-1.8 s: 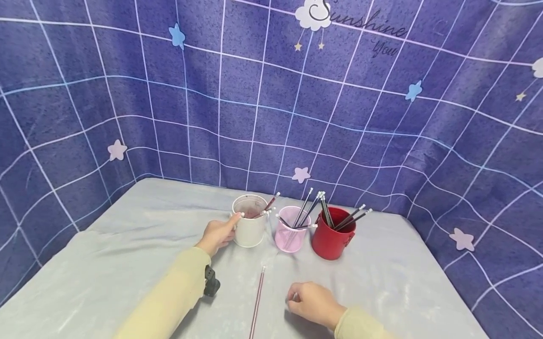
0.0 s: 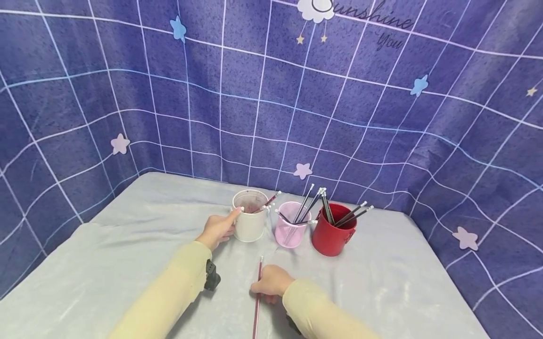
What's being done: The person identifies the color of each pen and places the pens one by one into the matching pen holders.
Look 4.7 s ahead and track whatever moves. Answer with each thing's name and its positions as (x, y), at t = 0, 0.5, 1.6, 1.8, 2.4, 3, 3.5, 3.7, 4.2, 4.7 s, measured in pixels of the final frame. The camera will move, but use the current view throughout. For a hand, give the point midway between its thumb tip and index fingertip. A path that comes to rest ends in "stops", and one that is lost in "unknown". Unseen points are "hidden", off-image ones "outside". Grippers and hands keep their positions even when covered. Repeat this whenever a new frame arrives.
red pencil with white eraser: (258, 299) (262, 284) (266, 261) (266, 255) (268, 220) (274, 182) (268, 173) (266, 175) (262, 190) (259, 202)
right hand: (253, 294) (256, 277) (259, 251) (260, 245) (260, 212) (266, 180) (260, 173) (258, 175) (255, 188) (255, 195)

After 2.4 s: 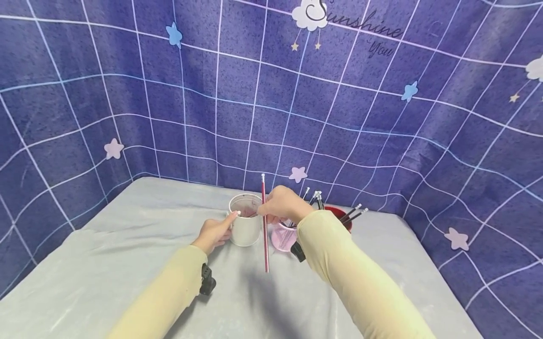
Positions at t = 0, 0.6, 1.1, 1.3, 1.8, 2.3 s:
red pencil with white eraser: (265, 223) (270, 186) (264, 177) (262, 178) (258, 193) (256, 205)
right hand: (257, 216) (263, 184) (256, 177) (255, 179) (252, 192) (252, 198)

